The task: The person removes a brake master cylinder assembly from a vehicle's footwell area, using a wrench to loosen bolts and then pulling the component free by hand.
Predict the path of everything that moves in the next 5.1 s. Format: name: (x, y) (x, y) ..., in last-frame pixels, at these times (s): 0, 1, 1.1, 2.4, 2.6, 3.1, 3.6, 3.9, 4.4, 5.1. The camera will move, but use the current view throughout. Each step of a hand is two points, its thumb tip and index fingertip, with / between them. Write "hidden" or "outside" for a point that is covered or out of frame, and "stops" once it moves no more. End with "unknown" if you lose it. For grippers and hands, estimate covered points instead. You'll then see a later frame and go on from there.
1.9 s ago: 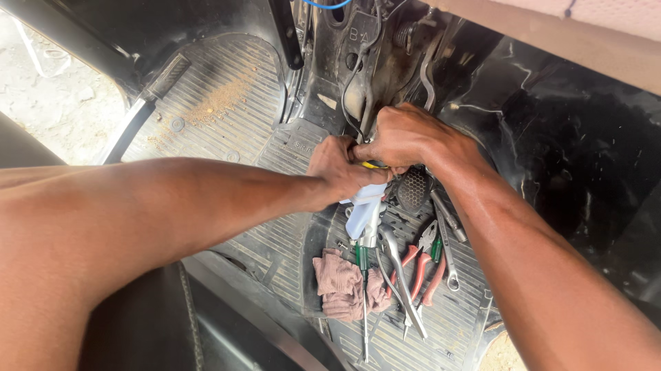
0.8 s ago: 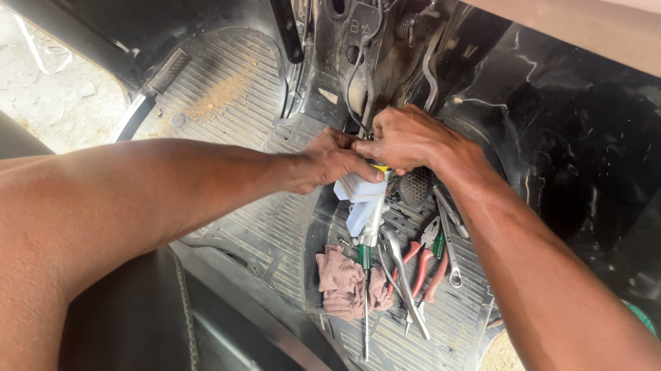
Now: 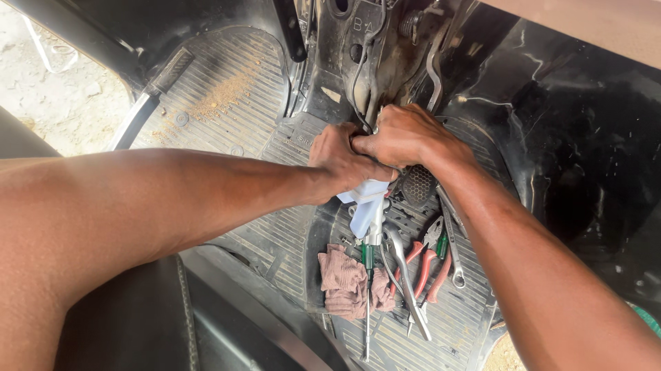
brake master cylinder with white reservoir: (368, 207) (364, 202) (364, 203) (357, 206) (356, 207) (356, 206) (352, 205) (352, 204) (350, 200) (348, 201)
left hand: (389, 180)/(365, 144) (365, 197)/(362, 164) (364, 199)/(361, 164) (375, 146)/(375, 163) (372, 146)/(375, 162) (372, 147)/(375, 161) (371, 153)/(374, 164) (371, 148)/(370, 160) stops
right hand: (360, 146)/(392, 149) (370, 176)/(362, 122) (368, 177)/(365, 122) (341, 185)/(378, 106) (345, 181)/(367, 101) (350, 177)/(371, 101) (347, 182)/(363, 99) (355, 180)/(378, 108) (347, 176)/(367, 96) (345, 180)/(375, 99)

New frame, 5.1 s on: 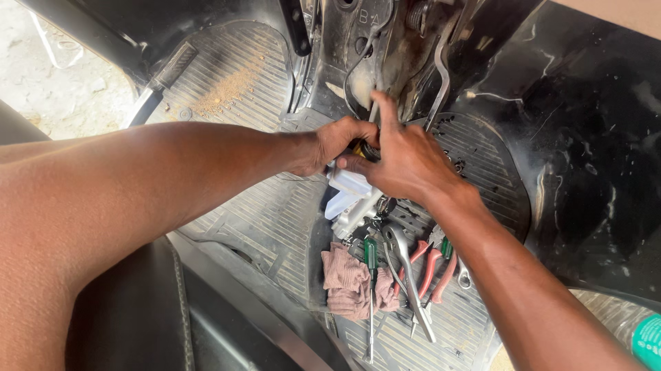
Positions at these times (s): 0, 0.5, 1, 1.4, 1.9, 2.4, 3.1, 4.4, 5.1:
black and yellow reservoir cap: (366, 150) (367, 153) (368, 156) (366, 156) (367, 151) (366, 152) (380, 111) (366, 128) (366, 128)
pink rag: (354, 281) (354, 281) (354, 281) (354, 281) (354, 281) (354, 281) (354, 281) (365, 323) (421, 358)
silver ratchet wrench: (409, 279) (409, 279) (409, 279) (409, 279) (409, 279) (409, 279) (409, 279) (409, 279) (411, 298)
left hand: (377, 139)/(378, 154) (371, 142)/(374, 151) (372, 142)/(374, 153) (376, 144)/(377, 154) (377, 143)/(376, 154) (379, 148)/(370, 160) (338, 199)/(365, 156) (336, 195)/(368, 158) (335, 198)/(370, 171)
right hand: (351, 176)/(383, 93) (357, 178)/(371, 82) (348, 174)/(367, 76) (347, 181)/(373, 80) (352, 171)/(373, 86) (356, 169)/(370, 85) (377, 129)/(377, 99) (352, 341)/(362, 338) (384, 263)/(386, 225)

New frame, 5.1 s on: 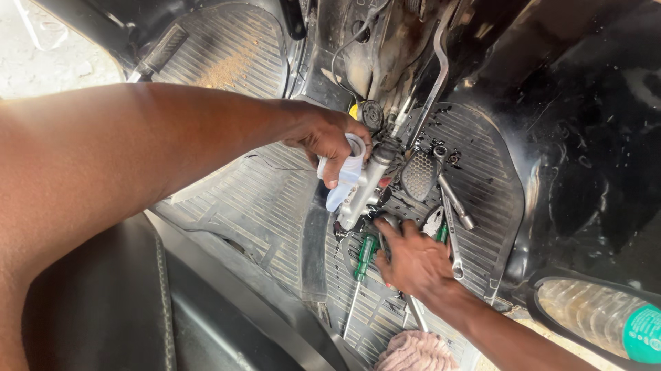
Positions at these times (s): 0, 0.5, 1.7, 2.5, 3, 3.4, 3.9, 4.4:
brake master cylinder with white reservoir: (354, 185) (359, 182) (342, 182) (307, 202) stops
silver ratchet wrench: (407, 289) (413, 299) (380, 274) stops
red-handled pliers: (431, 227) (450, 230) (436, 260) stops
thin metal circlip pliers: (411, 307) (433, 313) (421, 320) stops
left hand: (332, 187)/(367, 161) (334, 186)/(367, 161) (291, 190)/(336, 171) (264, 157)/(271, 156) (378, 169)/(381, 169) (371, 146)/(372, 163) (368, 154)/(373, 195) (371, 163)/(372, 191)
right hand: (380, 254)/(382, 216) (417, 254)/(420, 245) (417, 193)/(429, 176) (389, 160)/(388, 172) (452, 160)/(462, 157) (441, 155)/(437, 156) (386, 201)/(365, 198) (406, 175)/(383, 177)

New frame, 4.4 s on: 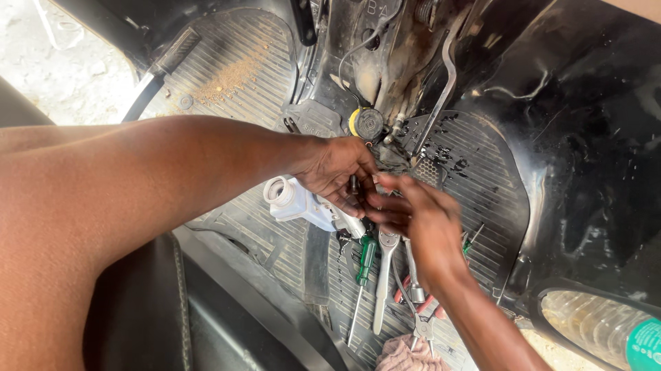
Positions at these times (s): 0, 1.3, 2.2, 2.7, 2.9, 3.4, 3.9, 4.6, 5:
left hand: (375, 169)/(375, 196) (374, 158)/(372, 190) (373, 141)/(366, 185) (373, 135)/(368, 192) (373, 138)/(369, 195) (377, 135)/(371, 186) (375, 153)/(372, 189) (379, 148)/(372, 191) (383, 164)/(376, 187)
right hand: (409, 182)/(386, 183) (386, 198)/(376, 194) (394, 184)/(398, 176) (367, 147)/(371, 144) (367, 149)/(370, 144) (375, 202)/(378, 196) (346, 238)/(340, 224) (352, 227)/(355, 222) (377, 177)/(376, 168)

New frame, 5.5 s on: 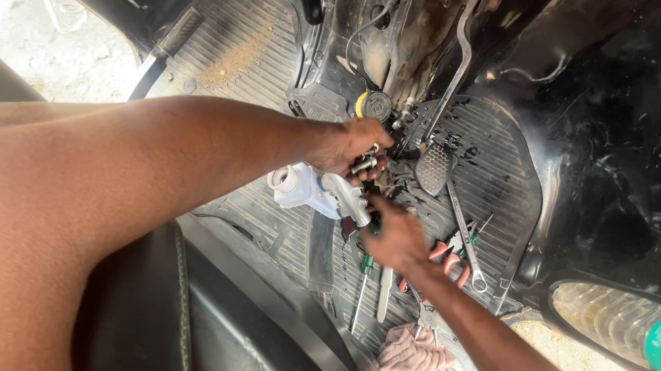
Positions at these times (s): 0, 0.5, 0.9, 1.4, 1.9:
small metal bolts and washers: (366, 162) (358, 165) (360, 163) (350, 166) (360, 161)
left hand: (390, 143)/(383, 163) (393, 148)/(385, 163) (391, 142)/(380, 163) (385, 137)/(383, 159) (391, 128)/(382, 159)
right hand: (366, 230)/(374, 197) (371, 242)/(368, 229) (372, 230)/(377, 205) (347, 182)/(364, 148) (398, 185)/(401, 168)

